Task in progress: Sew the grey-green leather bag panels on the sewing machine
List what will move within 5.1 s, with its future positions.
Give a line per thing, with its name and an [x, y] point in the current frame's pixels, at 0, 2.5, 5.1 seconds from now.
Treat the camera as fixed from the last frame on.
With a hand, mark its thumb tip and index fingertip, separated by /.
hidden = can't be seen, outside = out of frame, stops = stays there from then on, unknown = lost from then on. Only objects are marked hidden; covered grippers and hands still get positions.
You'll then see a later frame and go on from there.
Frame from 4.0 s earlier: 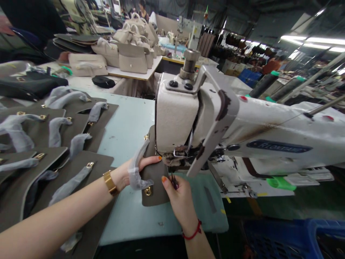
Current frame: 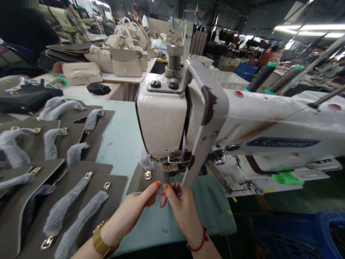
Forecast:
grey-green leather panel with wrapped handle: [147, 167] [138, 169] [139, 166]
small metal thread snips: [177, 191] [166, 180] [176, 177]
left hand: [157, 184]/[156, 197] [149, 177]/[149, 169] [145, 174]/[148, 170]
right hand: [166, 184]/[164, 204] [158, 171]/[161, 187] [166, 168]/[157, 183]

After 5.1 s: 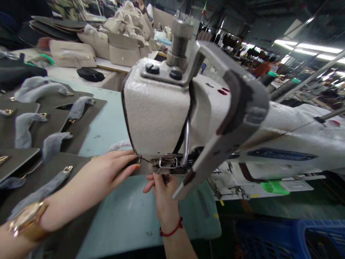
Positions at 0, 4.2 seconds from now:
grey-green leather panel with wrapped handle: [127, 164] [135, 223]
right hand: [156, 169]/[145, 183] [152, 179]/[151, 191]

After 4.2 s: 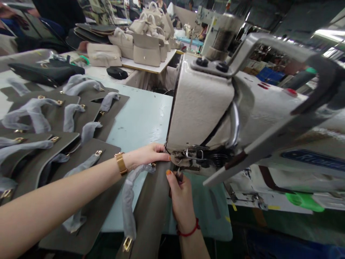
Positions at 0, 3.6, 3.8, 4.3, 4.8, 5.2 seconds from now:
grey-green leather panel with wrapped handle: [150, 209] [150, 137] stops
grey-green leather panel with wrapped handle: [84, 212] [84, 212] [87, 217] outside outside [86, 249]
small metal thread snips: [178, 178] hidden hidden outside outside outside

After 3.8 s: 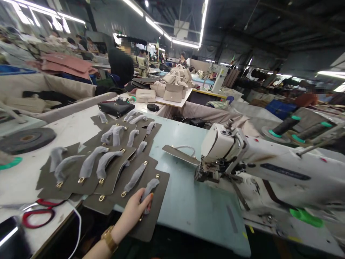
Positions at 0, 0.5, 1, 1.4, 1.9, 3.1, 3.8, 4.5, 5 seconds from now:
grey-green leather panel with wrapped handle: [148, 201] [169, 208] [167, 204] [168, 202] [173, 182] [187, 163] [187, 162] [183, 155] [182, 150]
small metal thread snips: hidden [193, 258] outside [200, 237] [197, 217] [203, 184] [204, 183] [196, 195] [197, 197]
left hand: [153, 194]/[149, 201] [159, 196]/[157, 201] [160, 206]/[159, 208] [158, 203]/[159, 200] [180, 195]/[181, 194] unknown

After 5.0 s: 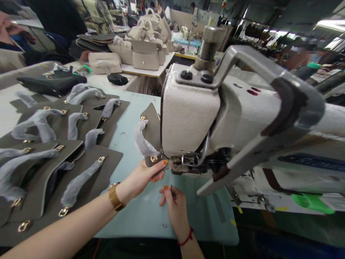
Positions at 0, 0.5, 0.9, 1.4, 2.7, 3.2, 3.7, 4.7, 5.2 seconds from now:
grey-green leather panel with wrapped handle: [148, 143] [148, 143] [148, 143] [148, 143] [106, 143] [162, 78] hidden hidden hidden
grey-green leather panel with wrapped handle: [151, 135] [138, 144] [136, 155] [140, 171] [141, 173] [141, 173] [143, 173] [129, 166] [131, 167]
small metal thread snips: [174, 195] [174, 196] [175, 193] [186, 191] [161, 164] [174, 195] [180, 192] [183, 185] [179, 192]
left hand: [167, 164]/[161, 175] [167, 167]/[166, 180] [169, 170]/[170, 181] [177, 175]/[180, 183] [126, 151]/[132, 160] [158, 106]/[157, 94] [154, 189]/[153, 169] [166, 172]/[167, 162] unknown
right hand: [168, 186]/[161, 204] [167, 187]/[161, 198] [167, 188]/[165, 201] [177, 187]/[174, 188] [159, 167]/[162, 164] [167, 189]/[169, 187] [174, 184]/[170, 189] [174, 178]/[171, 191] [171, 184]/[166, 191]

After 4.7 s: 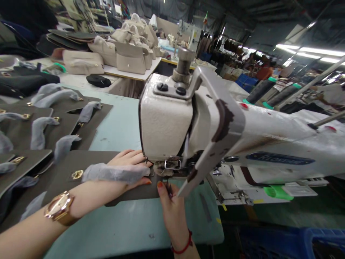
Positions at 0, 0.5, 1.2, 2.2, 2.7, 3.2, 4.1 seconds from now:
grey-green leather panel with wrapped handle: [111, 175] [112, 176] [112, 176] [109, 171] [110, 165] stops
small metal thread snips: [169, 189] [166, 197] [168, 193] [167, 190] [169, 183] stops
right hand: [160, 183]/[158, 196] [157, 190]/[152, 197] [159, 186]/[154, 209] [159, 182]/[156, 199] [160, 174]/[155, 192] [159, 171]/[155, 188] [161, 173]/[157, 187]

